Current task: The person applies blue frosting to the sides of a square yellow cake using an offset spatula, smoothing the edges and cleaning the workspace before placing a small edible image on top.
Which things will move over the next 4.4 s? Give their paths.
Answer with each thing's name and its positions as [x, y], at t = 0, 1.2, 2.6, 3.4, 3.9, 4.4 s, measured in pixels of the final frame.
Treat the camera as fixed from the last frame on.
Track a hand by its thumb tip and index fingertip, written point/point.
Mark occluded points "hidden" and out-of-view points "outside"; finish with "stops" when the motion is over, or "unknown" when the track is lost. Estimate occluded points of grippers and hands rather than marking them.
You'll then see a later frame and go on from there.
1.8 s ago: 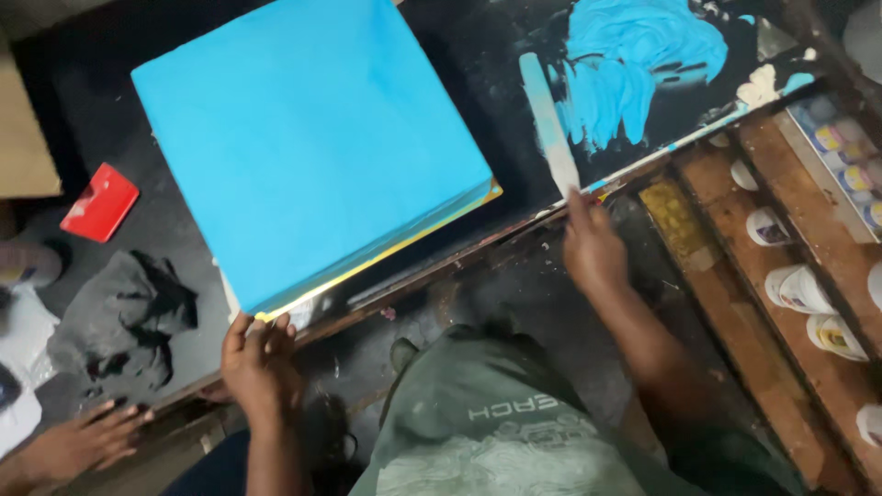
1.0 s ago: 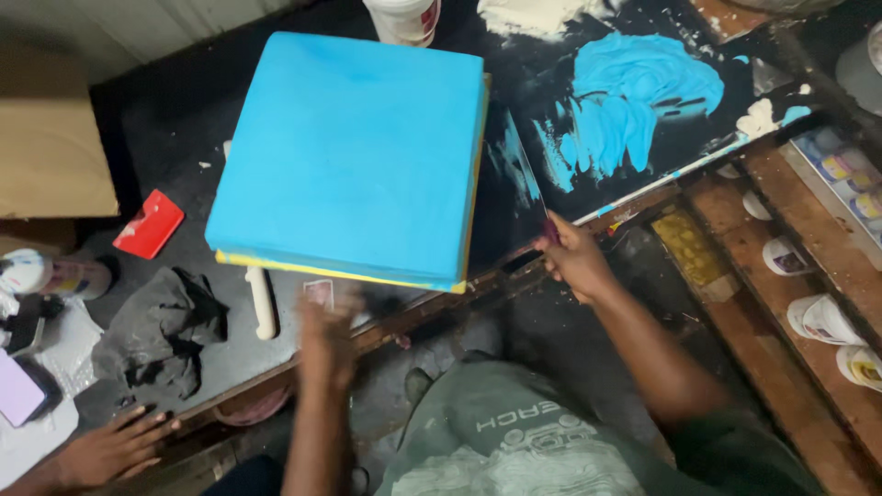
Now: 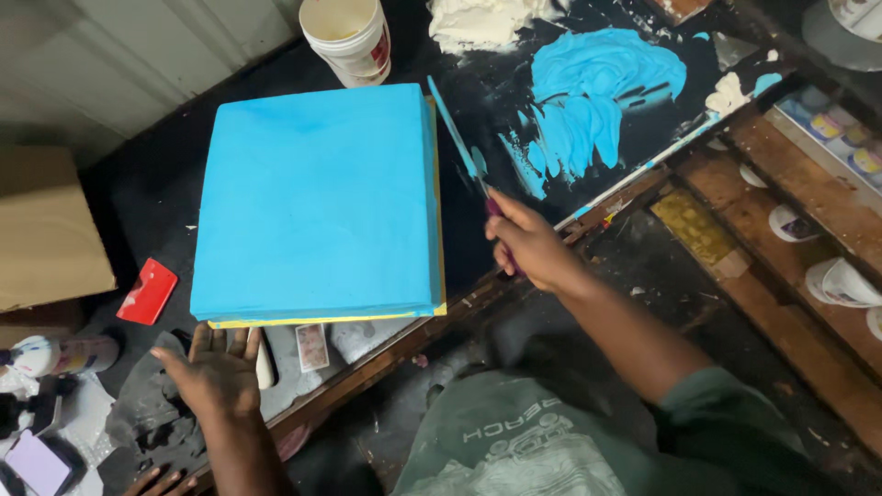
blue frosted square cake on yellow board: [320, 204] [314, 190] [305, 182] [306, 191] stops
icing spatula with purple handle: [471, 168] [521, 240] [456, 170] [582, 277] [545, 273] [519, 274]
left hand: [150, 353]/[207, 322] [257, 354]/[311, 333] [327, 330]/[347, 294] [290, 331]/[301, 310] [278, 348]/[280, 319] [283, 352]/[275, 323]
right hand: [493, 224]/[489, 189] [554, 292]/[555, 257] [468, 217]/[469, 183] [636, 370]/[629, 324] [585, 338]/[568, 298] [553, 331]/[537, 287]

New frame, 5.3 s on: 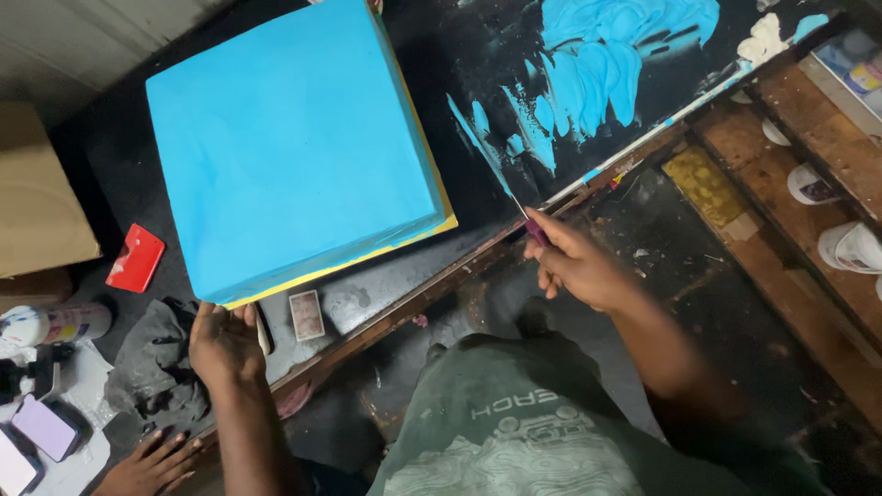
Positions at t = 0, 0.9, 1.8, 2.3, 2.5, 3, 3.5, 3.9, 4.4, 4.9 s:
blue frosted square cake on yellow board: [296, 152] [295, 152] [284, 172] [296, 190] [298, 186] [293, 183] [289, 177] [297, 169] [315, 177] [314, 184]
icing spatula with purple handle: [507, 186] [465, 175] [544, 242] [531, 213] [527, 234] [529, 275] [494, 267] [449, 145] [496, 233] [551, 239]
left hand: [217, 310]/[217, 282] [189, 297]/[196, 272] [303, 335]/[307, 321] [392, 308]/[399, 277] [349, 299]/[338, 271] [256, 330]/[244, 309] [250, 331]/[240, 307] [239, 326]/[234, 298] [236, 319]/[235, 301] [297, 332]/[315, 312]
right hand: [539, 254]/[530, 210] [499, 254]/[495, 209] [590, 309]/[578, 268] [555, 277]/[544, 240] [567, 305]/[551, 264] [576, 345]/[554, 303] [526, 340]/[516, 284] [470, 193]/[453, 158] [537, 293]/[520, 257] [575, 283]/[571, 272]

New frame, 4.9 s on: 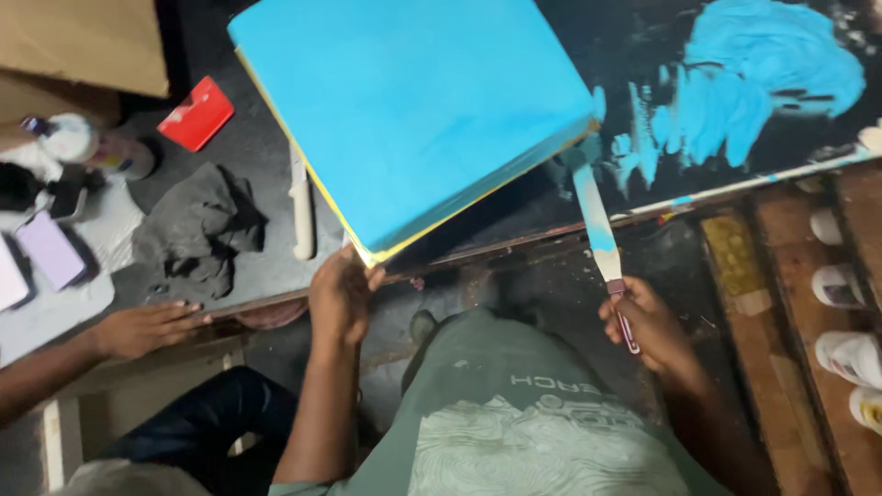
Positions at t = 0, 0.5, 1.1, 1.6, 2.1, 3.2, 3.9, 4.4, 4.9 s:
blue frosted square cake on yellow board: [411, 110] [410, 93] [429, 86] [445, 105] [396, 100] [393, 104] [400, 101] [406, 105] [406, 105]
icing spatula with purple handle: [604, 248] [624, 134] [650, 214] [619, 127] [599, 269] [605, 194] [551, 233] [549, 200] [547, 162]
small playing card: [353, 243] [353, 243] [353, 243] [353, 243] [353, 243] [353, 243] [353, 243] [363, 229] [469, 326]
left hand: [343, 254]/[362, 240] [404, 240]/[419, 232] [435, 233]/[447, 228] [426, 234]/[437, 233] [434, 228]/[446, 229] [375, 271]/[380, 237] [361, 282]/[350, 256] [380, 281]/[361, 243] [464, 322]/[451, 312]
right hand: [615, 296]/[609, 285] [594, 206]/[609, 150] [620, 299]/[628, 242] [606, 190]/[608, 141] [633, 348]/[621, 293] [628, 237]/[630, 205] [605, 251]/[598, 224] [579, 181]/[604, 152] [469, 320]/[470, 313]

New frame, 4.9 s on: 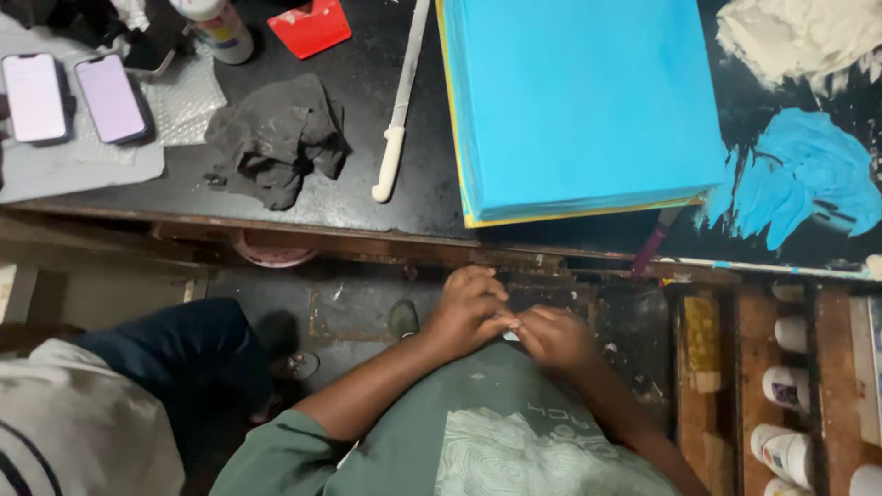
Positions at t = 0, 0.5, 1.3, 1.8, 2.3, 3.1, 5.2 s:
blue frosted square cake on yellow board: [582, 107] [582, 107] [580, 80] [570, 66] [570, 63] [579, 71] [626, 97]
small playing card: [511, 333] [555, 365] [699, 39] outside outside [554, 87] hidden
left hand: [513, 328]/[505, 313] [543, 352]/[544, 351] [460, 224]/[480, 212] [468, 212]/[491, 206] [466, 211]/[491, 204] [460, 226]/[480, 216] [497, 223]/[492, 193]
right hand: [514, 327]/[515, 321] [563, 365]/[560, 367] [728, 60]/[731, 46] outside outside [583, 96]/[573, 86] outside

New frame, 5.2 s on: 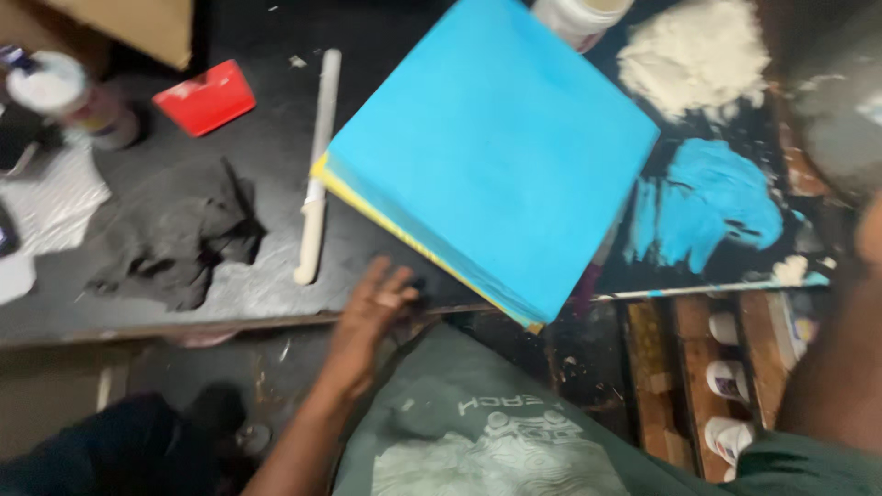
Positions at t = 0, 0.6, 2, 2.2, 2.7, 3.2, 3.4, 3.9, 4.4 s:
blue frosted square cake on yellow board: [489, 163] [479, 152] [356, 239] stops
small playing card: hidden [864, 154] [618, 392] [675, 311] [842, 375] [842, 375] [842, 375] [842, 375] hidden
small triangular metal scraper: hidden hidden [822, 211] [822, 211] [822, 211] [822, 211] [822, 211] [713, 235] [676, 241]
left hand: [392, 306]/[385, 267] [311, 302]/[361, 271] [358, 383]/[366, 367] [344, 388]/[349, 379] [426, 444]/[413, 435] [462, 395]/[441, 375] [478, 366]/[455, 342] [533, 378]/[503, 374] [507, 413]/[478, 414]
right hand: outside [831, 197]/[846, 183] [639, 377]/[633, 373] [703, 315]/[696, 308] [652, 404]/[644, 405] [662, 435]/[659, 437] [706, 361]/[704, 359] [715, 245]/[733, 230] [725, 206]/[726, 209]

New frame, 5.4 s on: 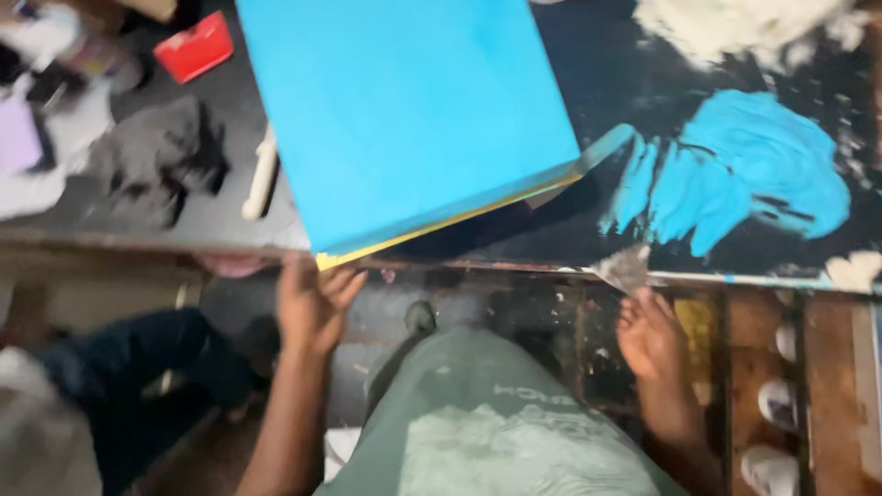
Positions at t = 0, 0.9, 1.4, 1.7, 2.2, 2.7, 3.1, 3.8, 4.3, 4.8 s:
blue frosted square cake on yellow board: [407, 117] [479, 130] [476, 129] [472, 125] [467, 124] [455, 134] [437, 155] [414, 169] [408, 170] [413, 161]
small triangular metal scraper: [626, 270] [694, 157] [663, 157] [645, 165] [602, 201] [547, 248] [502, 293] [469, 328] [463, 333] [514, 350]
left hand: [298, 255]/[333, 248] [380, 266]/[420, 272] [385, 280]/[414, 270] [383, 281]/[411, 270] [380, 281]/[409, 268] [384, 280]/[414, 266] stops
right hand: [651, 295]/[647, 294] [690, 201]/[692, 192] [649, 192]/[651, 184] [626, 197]/[632, 190] [584, 236]/[593, 227] [532, 285]/[540, 273] [495, 331]/[503, 319] [468, 370]/[474, 353] [465, 370]/[474, 353] [561, 380]/[563, 373]

